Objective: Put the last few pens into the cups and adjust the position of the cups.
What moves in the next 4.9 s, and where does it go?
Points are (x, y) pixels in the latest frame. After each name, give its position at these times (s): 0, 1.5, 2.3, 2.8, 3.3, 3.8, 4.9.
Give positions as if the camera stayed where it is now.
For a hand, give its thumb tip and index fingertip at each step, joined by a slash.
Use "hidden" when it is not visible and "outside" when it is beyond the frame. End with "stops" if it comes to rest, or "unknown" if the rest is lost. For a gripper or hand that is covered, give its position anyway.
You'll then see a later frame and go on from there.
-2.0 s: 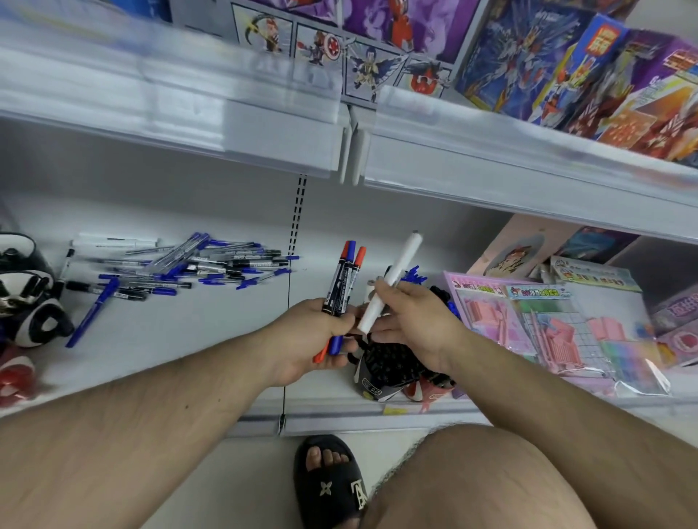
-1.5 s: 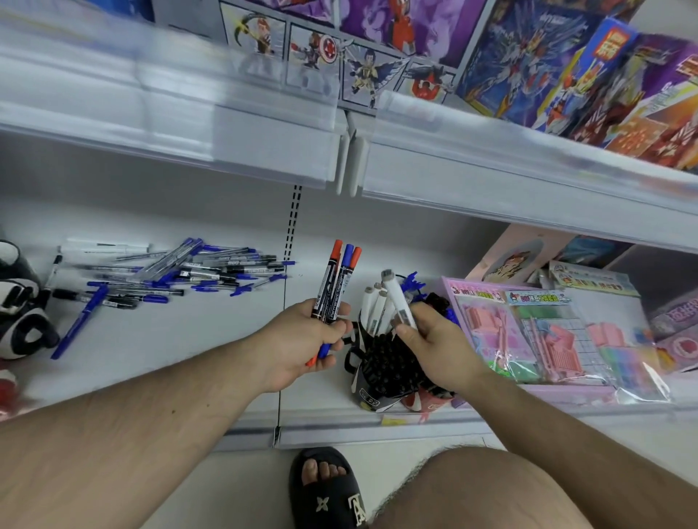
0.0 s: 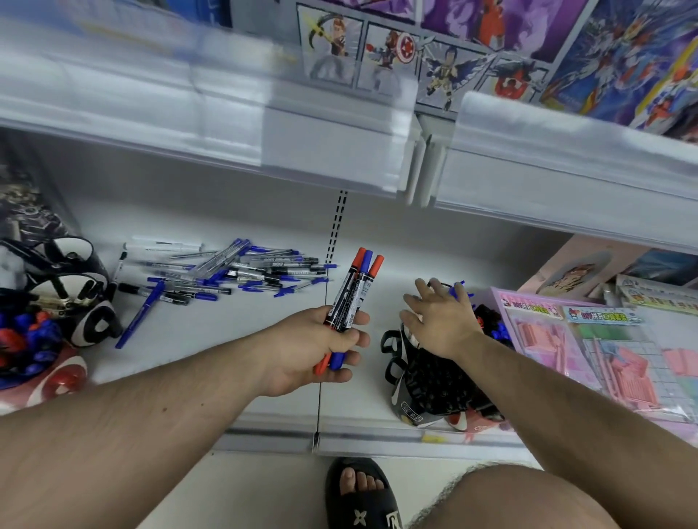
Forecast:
blue double-ended marker: (351, 308) (20, 313) hidden hidden hidden hidden hidden
pair of red markers: (345, 308) outside outside outside outside outside hidden
left hand: (355, 336)/(369, 321) outside outside outside outside outside outside
right hand: (404, 309)/(405, 292) (69, 307)/(65, 297) (21, 326)/outside outside/(11, 304) outside (23, 313)/outside (152, 333)/(147, 283)

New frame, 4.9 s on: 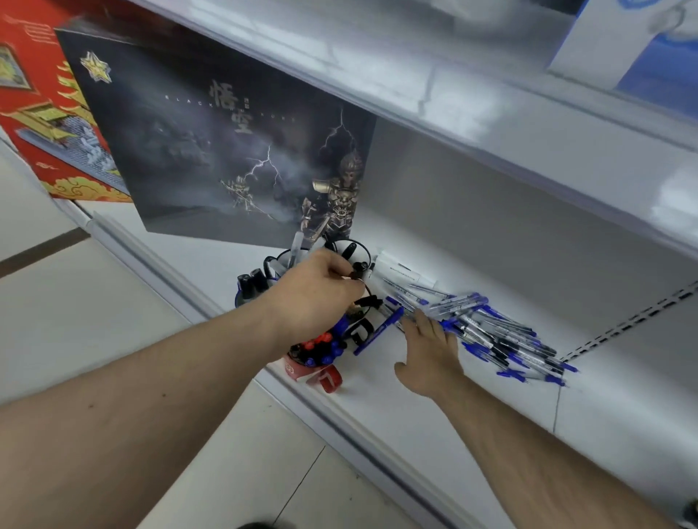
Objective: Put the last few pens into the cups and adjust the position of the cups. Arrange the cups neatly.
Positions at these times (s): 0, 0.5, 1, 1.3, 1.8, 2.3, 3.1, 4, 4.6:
blue double-ended marker: hidden hidden (375, 343) (410, 394) (479, 346) (466, 357) (351, 277) (339, 275) (352, 291)
white marker with black caps: hidden hidden (388, 318) (422, 366) (444, 367) (428, 354) (362, 239) (347, 243) (368, 263)
pair of white markers: (406, 270) (406, 270) (406, 270) (406, 270) (406, 270) (406, 270) (406, 270) (406, 270) (418, 315)
pile of blue and black pens: (491, 333) (491, 333) (491, 333) (491, 333) (491, 333) (491, 333) (498, 320) (519, 347) (519, 347)
left hand: (363, 275)/(357, 266) (347, 261)/(341, 253) (356, 268)/(353, 260) (385, 295)/(381, 288) (427, 349)/(422, 322) (462, 342)/(445, 364) (369, 255)/(373, 265) (351, 259)/(351, 264) (370, 277)/(375, 284)
right hand: (395, 362)/(404, 311) (380, 337)/(364, 276) (407, 356)/(396, 344) (445, 420)/(422, 393) (454, 359)/(449, 360) (455, 389)/(443, 387) (416, 322)/(424, 295) (378, 306)/(390, 281) (426, 350)/(418, 341)

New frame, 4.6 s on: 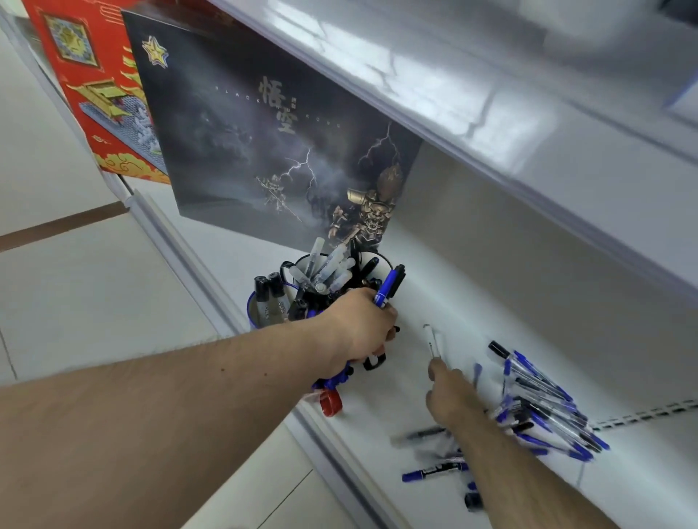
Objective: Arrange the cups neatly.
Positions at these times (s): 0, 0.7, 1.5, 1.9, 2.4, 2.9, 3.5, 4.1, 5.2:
blue double-ended marker: (369, 319) (484, 391) outside outside outside outside outside (476, 467) (401, 411)
white marker with black caps: (392, 290) (514, 359) outside outside outside outside outside (509, 450) (435, 391)
pair of white markers: (437, 349) (530, 422) outside outside outside outside hidden hidden hidden
blue double-ended marker: (436, 470) (436, 470) (436, 470) (436, 470) (436, 470) (436, 470) (436, 470) (436, 470) (457, 513)
left hand: (391, 305)/(395, 314) (568, 400)/(558, 390) outside outside outside outside outside (533, 456)/(539, 461) (441, 405)/(442, 410)
right hand: (440, 388)/(433, 377) (519, 498)/(540, 489) outside outside outside outside outside outside (469, 463)/(514, 474)

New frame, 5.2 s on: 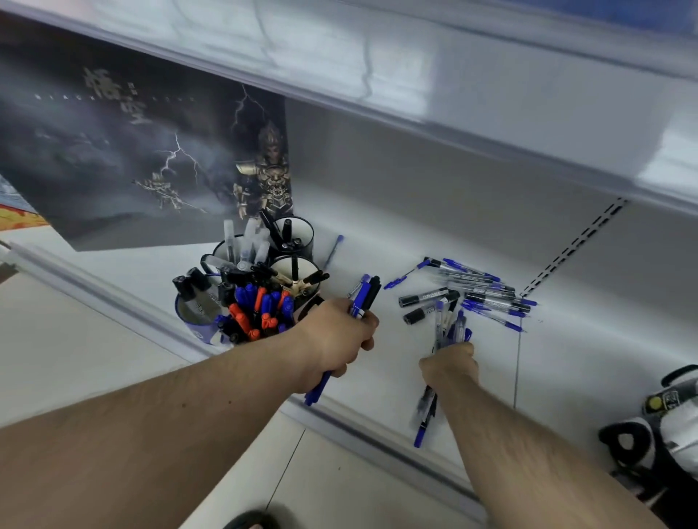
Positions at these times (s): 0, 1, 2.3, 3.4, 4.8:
blue double-ended marker: (339, 339) (403, 397) (404, 391) (365, 325) (244, 309)
blue double-ended marker: (432, 406) (435, 439) (448, 414) (388, 342) (203, 306)
pair of clear refill tubes: hidden (486, 342) (510, 326) (459, 335) (328, 276)
clear tube with blue cap: hidden hidden hidden (402, 280) (242, 237)
clear tube with blue cap: hidden hidden hidden (369, 281) (217, 253)
clear tube with black cap: hidden hidden (471, 337) (385, 255) (215, 219)
left hand: (370, 320)/(374, 324) (487, 356)/(461, 367) (448, 406)/(457, 393) (415, 317)/(403, 300) (293, 256)/(286, 253)
right hand: (429, 363)/(467, 356) (435, 349)/(433, 345) (488, 313)/(469, 307) (451, 339)/(433, 353) (366, 302)/(368, 283)

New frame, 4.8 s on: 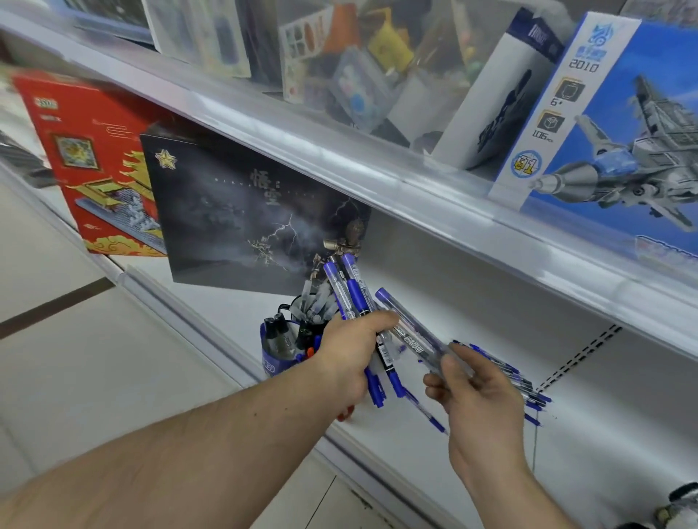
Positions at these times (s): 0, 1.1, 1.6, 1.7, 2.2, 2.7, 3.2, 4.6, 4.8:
blue double-ended marker: (358, 349) (238, 312) (243, 316) (247, 316) (296, 324) (332, 331) (337, 337) (343, 322) (335, 315)
blue double-ended marker: (376, 338) (256, 312) (259, 316) (263, 314) (310, 308) (345, 310) (349, 326) (350, 315) (342, 307)
pair of clear refill tubes: (420, 336) (304, 294) (298, 295) (298, 295) hidden hidden hidden hidden hidden
clear tube with blue cap: (365, 300) (262, 286) (267, 288) (270, 288) (313, 275) (383, 286) (367, 303) (384, 321) (372, 302)
clear tube with blue cap: (347, 308) (244, 286) (249, 290) (251, 290) (291, 284) (319, 284) (332, 303) (370, 321) (360, 304)
clear tube with black cap: (351, 286) (251, 264) (256, 265) (259, 262) (297, 254) (329, 263) (337, 291) (354, 272) (335, 258)
left hand: (399, 319)/(391, 316) (278, 304)/(261, 292) (286, 306)/(274, 292) (289, 305)/(279, 292) (336, 289)/(332, 292) (364, 287)/(360, 296) (374, 306)/(366, 312) (394, 302)/(387, 301) (377, 282)/(368, 281)
right hand: (445, 358)/(446, 346) (317, 294)/(310, 277) (288, 303)/(308, 282) (291, 296)/(308, 279) (331, 303)/(328, 301) (385, 324)/(372, 313) (355, 342)/(354, 352) (375, 368)/(372, 368) (373, 332)/(366, 334)

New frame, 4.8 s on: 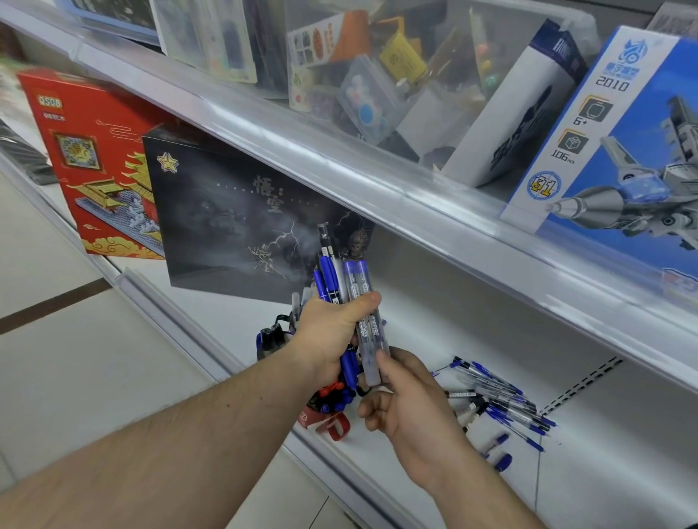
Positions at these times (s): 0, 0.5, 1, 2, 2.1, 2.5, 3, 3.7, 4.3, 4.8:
blue double-ended marker: (334, 333) (269, 315) (254, 328) (268, 322) (271, 320) (249, 314) (233, 318) (257, 335) (359, 382) (515, 480)
white marker with black caps: hidden hidden (265, 313) (278, 308) (280, 307) (258, 296) (243, 301) (281, 325) (419, 362) (657, 497)
blue double-ended marker: (341, 325) (274, 306) (262, 318) (275, 315) (278, 312) (257, 307) (238, 313) (266, 335) (373, 380) (529, 482)
clear tube with blue cap: (373, 321) (364, 292) (321, 301) hidden hidden hidden hidden hidden hidden hidden
clear tube with blue cap: (361, 323) (355, 302) (317, 308) hidden hidden hidden hidden hidden hidden hidden
clear tube with black cap: (336, 273) (263, 265) (265, 284) (293, 277) (293, 275) (298, 264) (292, 336) hidden hidden hidden
left hand: (379, 300)/(370, 298) (287, 272)/(283, 281) (276, 291)/(280, 299) (296, 290)/(304, 289) (299, 285)/(309, 281) (273, 279)/(284, 272) (251, 285)/(261, 277) (299, 317)/(317, 317) (405, 362)/(432, 372) (570, 478)/(583, 489)
right hand: (373, 353)/(366, 355) (394, 313)/(397, 301) (348, 296)/(336, 291) (337, 282)/(321, 285) (325, 286)/(315, 288) (321, 293)/(321, 286) (297, 326)/(298, 313) (324, 296)/(314, 286) (448, 337)/(454, 314) outside

